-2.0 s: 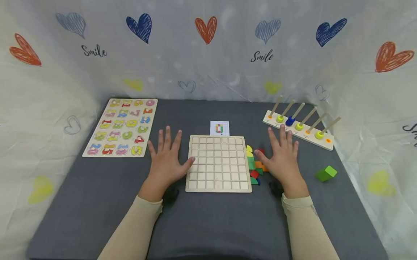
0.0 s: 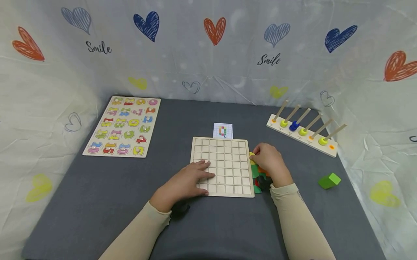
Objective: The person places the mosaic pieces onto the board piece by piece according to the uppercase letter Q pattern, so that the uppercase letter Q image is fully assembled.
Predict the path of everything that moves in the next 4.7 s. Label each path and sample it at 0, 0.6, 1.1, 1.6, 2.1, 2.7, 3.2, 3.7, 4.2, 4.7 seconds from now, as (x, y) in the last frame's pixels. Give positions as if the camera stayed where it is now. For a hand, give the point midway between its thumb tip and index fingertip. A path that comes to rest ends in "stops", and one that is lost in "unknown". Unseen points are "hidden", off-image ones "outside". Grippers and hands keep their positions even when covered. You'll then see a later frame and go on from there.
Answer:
yellow quarter-circle mosaic piece: (251, 154) (219, 144) (212, 148) stops
red square mosaic piece: hidden (264, 157) (264, 157) (264, 157) (264, 157) (264, 157) (264, 157) (263, 156) (228, 144) (220, 150)
right hand: (251, 157) (219, 142) (210, 147) (212, 147) (211, 148) (260, 149) (266, 153) (261, 157) (228, 143) (219, 149)

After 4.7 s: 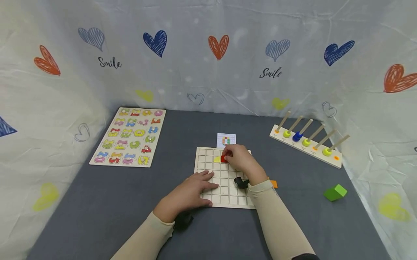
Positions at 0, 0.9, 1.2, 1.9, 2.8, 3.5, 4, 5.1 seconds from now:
yellow quarter-circle mosaic piece: (257, 173) (257, 173) (257, 173) (257, 166) (231, 159) stops
right hand: (222, 158) (249, 149) (257, 171) (254, 165) (229, 158) (238, 152) (264, 174) (257, 179)

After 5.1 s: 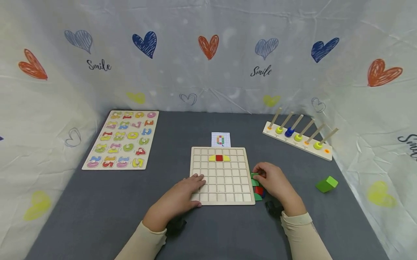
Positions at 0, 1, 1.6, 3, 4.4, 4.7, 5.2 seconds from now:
green square mosaic piece: (254, 176) (228, 162) (227, 165) stops
green square mosaic piece: (255, 183) hidden hidden (255, 182) (228, 172) stops
right hand: (252, 176) (227, 161) (226, 164) (253, 184) (227, 171) (232, 168) (262, 172)

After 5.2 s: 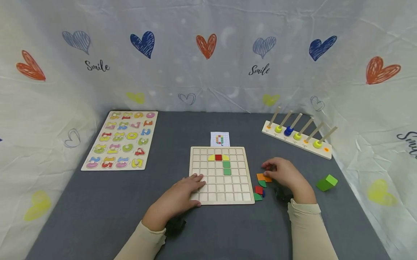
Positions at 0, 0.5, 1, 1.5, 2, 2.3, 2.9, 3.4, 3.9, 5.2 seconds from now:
orange square mosaic piece: (261, 176) (260, 177) (260, 171) (216, 157) (211, 164) stops
orange square mosaic piece: (267, 179) (267, 179) (267, 179) (267, 179) (267, 179) (267, 179) (267, 179) (267, 179) (266, 179) (213, 168)
right hand: (261, 171) (260, 178) (258, 172) (217, 158) (210, 164) (210, 164) (209, 164) (216, 159) (262, 174) (213, 169)

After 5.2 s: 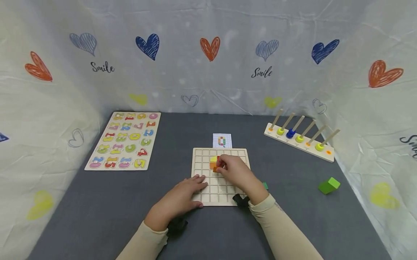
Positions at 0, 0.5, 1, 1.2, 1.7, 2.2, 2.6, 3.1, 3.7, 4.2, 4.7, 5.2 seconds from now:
green quarter-circle mosaic piece: (265, 186) (265, 186) (265, 186) (265, 186) (265, 186) (263, 186) (263, 185) (219, 176) (213, 179) stops
right hand: (216, 170) (212, 171) (212, 173) (213, 174) (249, 166) (262, 187) (263, 186) (220, 177) (212, 180) (213, 181) (245, 172) (258, 192)

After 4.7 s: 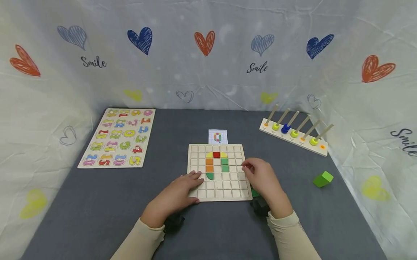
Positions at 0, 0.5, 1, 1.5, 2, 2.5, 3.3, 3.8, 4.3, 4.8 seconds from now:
red square mosaic piece: (256, 186) (256, 185) (255, 183) (224, 170) (218, 176) stops
green quarter-circle mosaic piece: (255, 193) (255, 193) (255, 193) hidden hidden hidden (255, 191) (234, 173) (226, 176) (225, 176)
right hand: (240, 168) (254, 187) (254, 185) (224, 171) (216, 176) (230, 172) (252, 193) (232, 172) (224, 174) (225, 176)

